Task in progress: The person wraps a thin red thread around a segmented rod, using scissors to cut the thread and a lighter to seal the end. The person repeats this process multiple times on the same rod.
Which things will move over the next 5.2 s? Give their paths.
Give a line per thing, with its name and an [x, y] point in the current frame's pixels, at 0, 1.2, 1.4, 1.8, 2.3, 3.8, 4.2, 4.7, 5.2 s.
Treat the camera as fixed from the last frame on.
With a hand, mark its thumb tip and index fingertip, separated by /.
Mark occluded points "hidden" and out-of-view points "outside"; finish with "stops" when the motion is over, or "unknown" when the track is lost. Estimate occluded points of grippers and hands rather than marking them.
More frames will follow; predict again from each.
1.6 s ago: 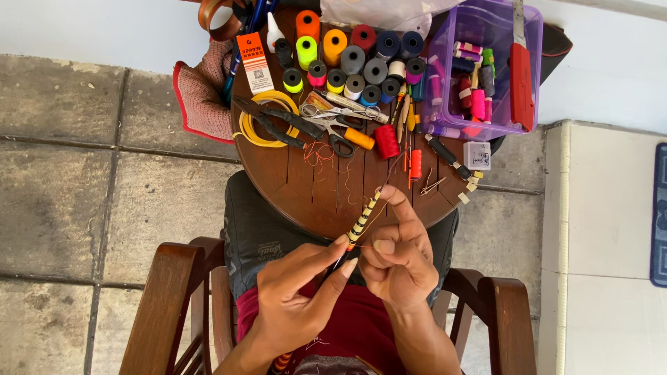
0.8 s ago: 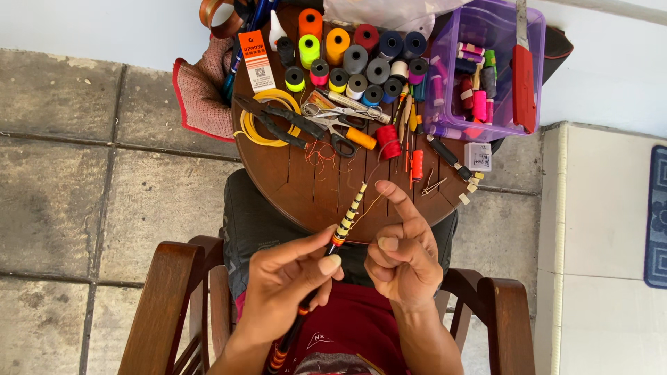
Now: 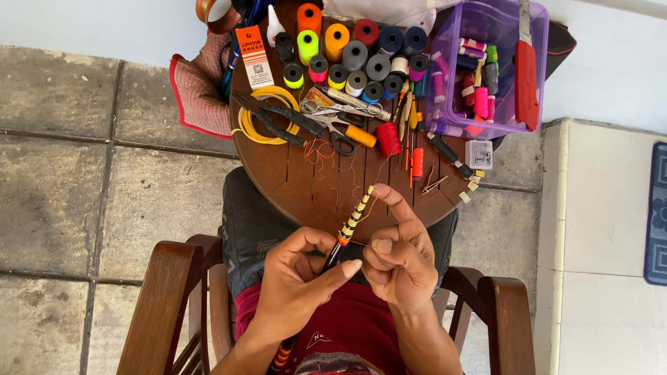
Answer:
segmented black rod with yellow and orange bands: [337, 251] [335, 248] [313, 235] [289, 221] [301, 229] [291, 224] [301, 230] [311, 233] [306, 230]
black-handled scissors: [336, 130] [336, 130] [336, 130] [336, 130] [331, 126] [349, 256] [346, 252] [351, 252] [364, 232]
strand of yellow thread: [369, 208] [348, 179] [343, 180] [334, 182] [329, 180] [273, 194] [266, 198] [278, 205] [292, 154]
left hand: [355, 267]/[335, 258] [340, 253]/[337, 228] [323, 241]/[315, 217] [298, 227]/[289, 205] [306, 236]/[300, 215] [297, 228]/[293, 207] [307, 235]/[302, 214] [316, 238]/[312, 215] [312, 238]/[307, 214]
right hand: [378, 243]/[374, 189] [369, 228]/[367, 218] [361, 188]/[359, 185] [419, 122]/[418, 119] [352, 145]/[345, 120] [378, 278]/[340, 256] [371, 268]/[335, 245] [374, 270]/[340, 244] [379, 269]/[344, 222]

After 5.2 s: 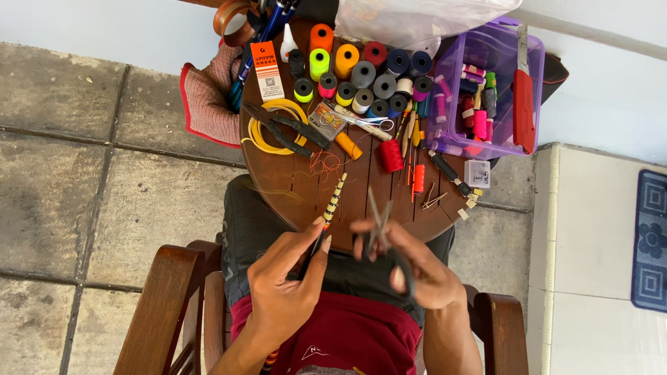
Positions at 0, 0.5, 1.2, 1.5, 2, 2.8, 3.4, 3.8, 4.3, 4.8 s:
segmented black rod with yellow and orange bands: [320, 239] [326, 246] [348, 258] [353, 263] [297, 227] [312, 232] [318, 235] [332, 240] [368, 255] [342, 239]
black-handled scissors: [382, 242] [354, 120] [343, 126] stops
loose piece of orange-red thread: [325, 165] [325, 165] [325, 165] [320, 168] [366, 207] [357, 216] [366, 205] [374, 213] [338, 219] [291, 228]
left hand: [324, 246]/[322, 222] [332, 254]/[327, 227] [350, 267]/[348, 241] [356, 272]/[354, 249] [305, 235]/[296, 211] [319, 238]/[314, 218] [327, 244]/[321, 219] [340, 250]/[335, 223] [374, 266]/[372, 239] [371, 269]/[345, 226]
right hand: [391, 279]/[355, 233] [357, 138]/[357, 112] [326, 159]/[325, 160] [318, 174]/[314, 161] [391, 208]/[388, 215] [369, 221]/[369, 217] [400, 192]/[400, 184] [411, 192]/[408, 189] [379, 155]/[375, 147] [362, 242]/[356, 247]

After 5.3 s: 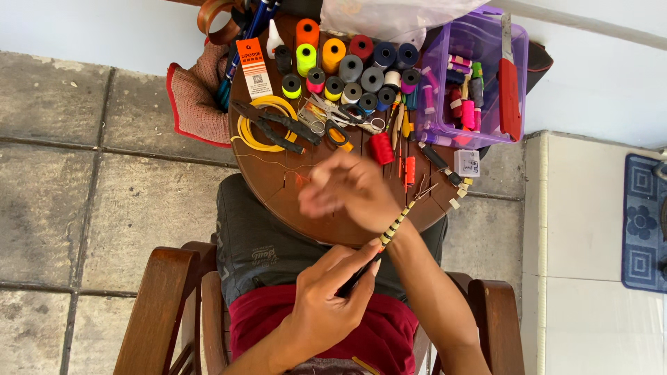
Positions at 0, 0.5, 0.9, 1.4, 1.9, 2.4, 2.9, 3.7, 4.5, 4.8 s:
segmented black rod with yellow and orange bands: [374, 256] [338, 236] [341, 234] [341, 236] [342, 236] [351, 240] [347, 242] [346, 240] [353, 240] [335, 228]
loose piece of orange-red thread: [304, 187] [334, 209] [284, 239] [345, 231] [300, 221] [292, 238] [283, 241] [285, 231] [303, 230] [266, 240]
left hand: [374, 263]/[377, 240] [372, 275]/[338, 226] [345, 241]/[342, 219] [342, 242]/[341, 221] [345, 242]/[344, 221] [349, 247]/[355, 227] [348, 248]/[348, 227] [347, 248]/[349, 229] [356, 250]/[355, 224] [341, 237]/[336, 212]
right hand: [317, 179]/[314, 177] [359, 242]/[361, 250] [352, 255]/[348, 259] [356, 229]/[353, 228] [367, 215]/[366, 214] [377, 212]/[360, 216] [413, 208]/[379, 190] [387, 238]/[326, 198] [364, 233]/[364, 237] [407, 243]/[405, 261]

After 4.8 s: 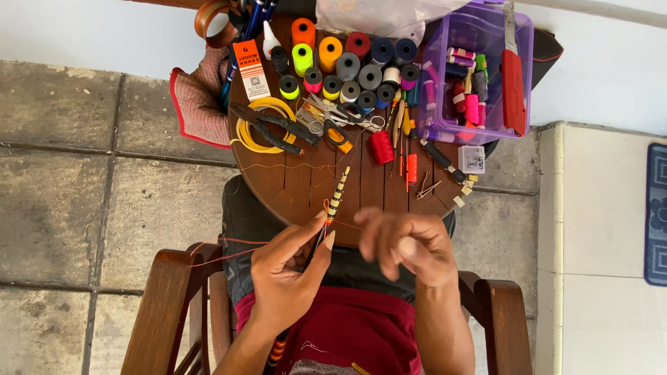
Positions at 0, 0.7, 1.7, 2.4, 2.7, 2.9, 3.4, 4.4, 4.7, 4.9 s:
segmented black rod with yellow and orange bands: [325, 230] [317, 229] [324, 242] [335, 250] [337, 250] [327, 248] [331, 246] [334, 247] [330, 243] [333, 248]
loose piece of orange-red thread: [255, 244] [314, 205] [285, 214] [269, 243] [278, 238] [263, 245] [277, 224] [300, 231] [286, 236] [277, 240]
left hand: [332, 239]/[326, 215] [323, 236]/[316, 215] [322, 249]/[329, 219] [348, 268]/[331, 253] [335, 252]/[353, 260] [344, 263]/[320, 256] [344, 262]/[320, 255] [343, 257]/[334, 231] [335, 249]/[328, 230] [340, 258]/[331, 232]
right hand: [396, 245]/[396, 263] [467, 302]/[438, 322] [384, 241]/[363, 225] [381, 241]/[362, 215] [377, 244]/[376, 237] [385, 240]/[378, 250] [382, 245]/[376, 243] [380, 249]/[369, 242] [379, 251]/[365, 243] [387, 244]/[368, 233]

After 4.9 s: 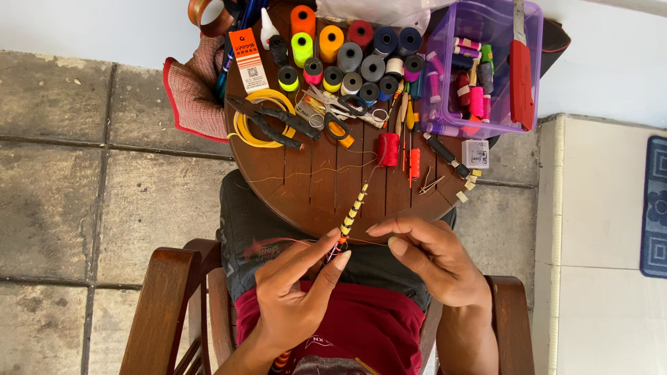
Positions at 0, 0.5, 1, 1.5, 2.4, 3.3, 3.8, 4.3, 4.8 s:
segmented black rod with yellow and orange bands: [338, 249] [333, 247] [343, 248] [346, 247] [348, 251] [349, 236] [343, 251] [338, 245] [331, 242]
loose piece of orange-red thread: [279, 242] [310, 238] [338, 234] [362, 231] hidden hidden [363, 230] [333, 279] hidden
spool of red thread: [388, 149] [388, 149] [388, 149] [388, 149] [388, 149] [388, 149] [384, 159] stops
left hand: [345, 259]/[335, 233] [338, 259]/[338, 233] [357, 268]/[341, 252] [353, 262]/[355, 250] [350, 259]/[349, 268] [352, 247]/[350, 221] [340, 257]/[350, 243] [342, 255]/[333, 260] [336, 248]/[331, 260]
right hand: [393, 244]/[373, 232] [388, 244]/[380, 248] [389, 240]/[374, 238] [380, 242]/[379, 244] [379, 242]/[366, 237] [363, 242]/[365, 239] [376, 242]/[386, 234] [376, 239]/[380, 223] [377, 235]/[373, 231]

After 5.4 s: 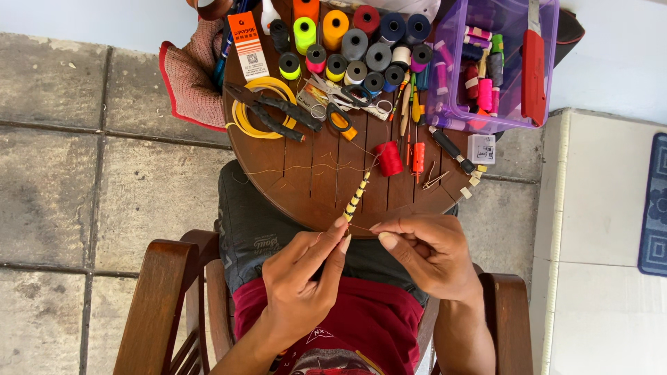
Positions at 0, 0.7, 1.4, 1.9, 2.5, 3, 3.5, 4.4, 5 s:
segmented black rod with yellow and orange bands: [339, 234] [338, 239] [339, 240] [337, 244] [341, 250] [343, 248] [341, 251] stops
loose piece of orange-red thread: hidden [331, 242] [355, 217] [351, 223] [346, 229] [346, 224] [350, 223] hidden hidden
left hand: [343, 241]/[341, 220] [345, 249]/[339, 222] [342, 256]/[340, 223] [349, 259]/[325, 253] [343, 259]/[333, 262] [341, 252]/[339, 262] [347, 263]/[332, 265] [354, 270]/[347, 259] [346, 260]/[339, 237]
right hand: [381, 238]/[374, 230] [375, 241]/[367, 235] [384, 245]/[368, 234] [378, 239]/[364, 232] [367, 248]/[359, 243] [369, 248]/[360, 244] [378, 244]/[364, 236] [369, 254]/[356, 247] [368, 251]/[358, 244]

